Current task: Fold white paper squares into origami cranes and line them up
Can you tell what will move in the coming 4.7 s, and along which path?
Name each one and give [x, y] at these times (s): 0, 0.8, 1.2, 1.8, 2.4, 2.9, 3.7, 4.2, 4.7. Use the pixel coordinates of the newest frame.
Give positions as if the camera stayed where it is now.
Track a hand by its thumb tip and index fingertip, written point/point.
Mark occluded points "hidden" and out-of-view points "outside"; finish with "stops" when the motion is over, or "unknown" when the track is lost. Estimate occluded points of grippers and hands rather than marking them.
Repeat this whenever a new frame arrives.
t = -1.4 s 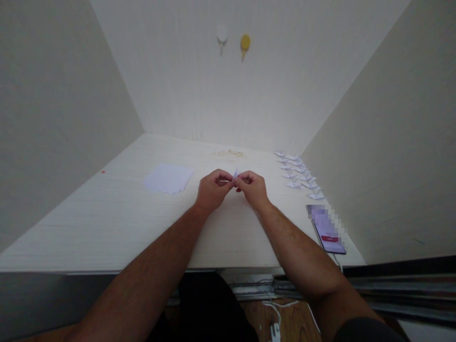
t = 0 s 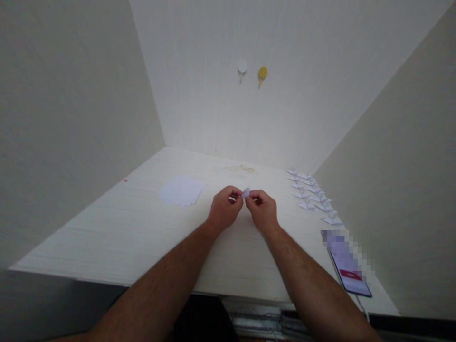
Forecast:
left hand: [241, 198]/[242, 196] [247, 198]/[241, 196] [246, 197]/[241, 195] [248, 198]/[242, 201] [246, 197]/[241, 196] [246, 197]/[241, 197] [249, 200]/[245, 196] [247, 200]/[245, 197] [248, 206]/[246, 197]

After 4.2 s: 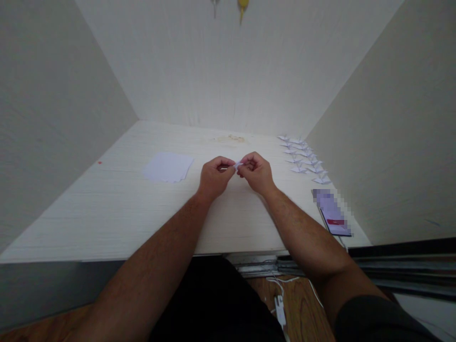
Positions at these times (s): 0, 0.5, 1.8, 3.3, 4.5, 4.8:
left hand: [237, 168]/[235, 166] [239, 174]/[236, 165] [237, 170]/[233, 166] [234, 167]/[230, 163] [239, 167]/[230, 156] [239, 167]/[230, 158]

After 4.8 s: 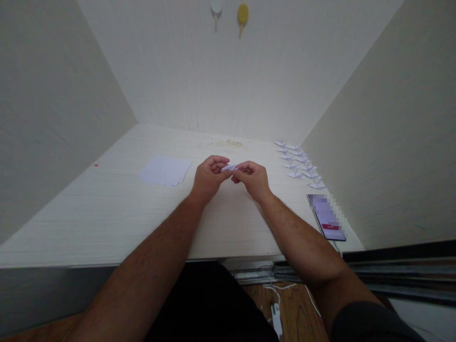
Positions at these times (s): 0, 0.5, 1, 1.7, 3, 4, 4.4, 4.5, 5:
left hand: [236, 171]/[228, 163] [236, 171]/[229, 164] [235, 172]/[229, 165] [235, 173]/[231, 167] [235, 168]/[230, 168] [234, 174]/[231, 168] [236, 175]/[232, 174] stops

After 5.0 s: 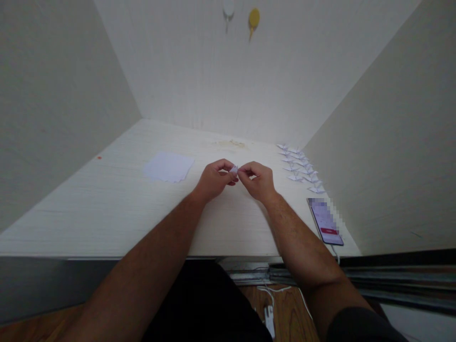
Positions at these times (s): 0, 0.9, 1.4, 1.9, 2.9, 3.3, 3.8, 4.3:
right hand: [240, 172]/[239, 174] [235, 172]/[240, 173] [234, 173]/[240, 174] [238, 172]/[240, 175] [235, 173]/[239, 176] [237, 172]/[239, 174] [237, 173]/[240, 177] [228, 178]/[233, 180]

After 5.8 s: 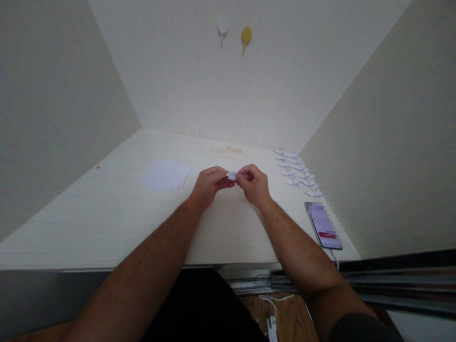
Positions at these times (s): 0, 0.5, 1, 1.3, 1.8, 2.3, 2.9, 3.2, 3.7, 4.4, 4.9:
white folded paper crane: [232, 176] [234, 174] [233, 173] [232, 173] [232, 173] [234, 176] [233, 177] [234, 177] [232, 188] [233, 177] [233, 176]
left hand: [230, 172]/[229, 176] [233, 174]/[233, 175] [230, 173]/[232, 175] [229, 170]/[230, 174] [226, 167]/[224, 171] [230, 176]/[232, 175] [233, 177]/[231, 180] [232, 175]/[228, 179] [229, 183]/[225, 187] [233, 176]/[230, 172] [231, 174]/[227, 175]
right hand: [237, 175]/[239, 176] [235, 175]/[236, 175] [232, 177]/[234, 174] [233, 177]/[236, 178] [239, 175]/[242, 174] [232, 175]/[237, 178] [233, 177]/[237, 180] [239, 177]/[242, 179] [240, 189]/[240, 189] [233, 177]/[236, 178] [236, 174]/[239, 175]

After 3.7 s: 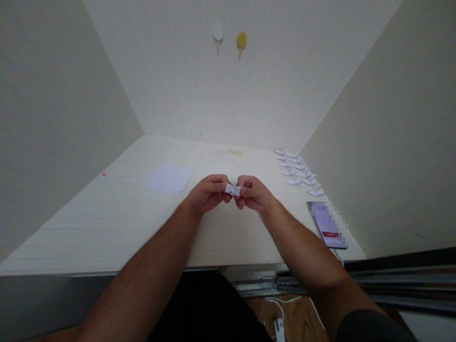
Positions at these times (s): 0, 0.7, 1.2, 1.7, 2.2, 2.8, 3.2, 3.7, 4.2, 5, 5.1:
white folded paper crane: [233, 190] [233, 179] [234, 178] [231, 178] [234, 177] [230, 180] [230, 180] [228, 177] [230, 175] stops
left hand: [229, 186]/[226, 190] [234, 178]/[231, 174] [231, 177]/[228, 177] [227, 174]/[231, 175] [235, 179]/[231, 177] [229, 176]/[223, 179] [228, 175]/[224, 179] [227, 171]/[220, 178] [224, 171]/[219, 176] [225, 168]/[221, 174] [227, 170]/[225, 175]
right hand: [240, 191]/[240, 191] [234, 179]/[237, 180] [236, 176]/[240, 177] [230, 177]/[236, 181] [232, 179]/[236, 175] [232, 180]/[236, 183] [233, 180]/[236, 182] [233, 182]/[236, 185] [237, 178]/[238, 179] [236, 177]/[242, 172] [233, 178]/[240, 175]

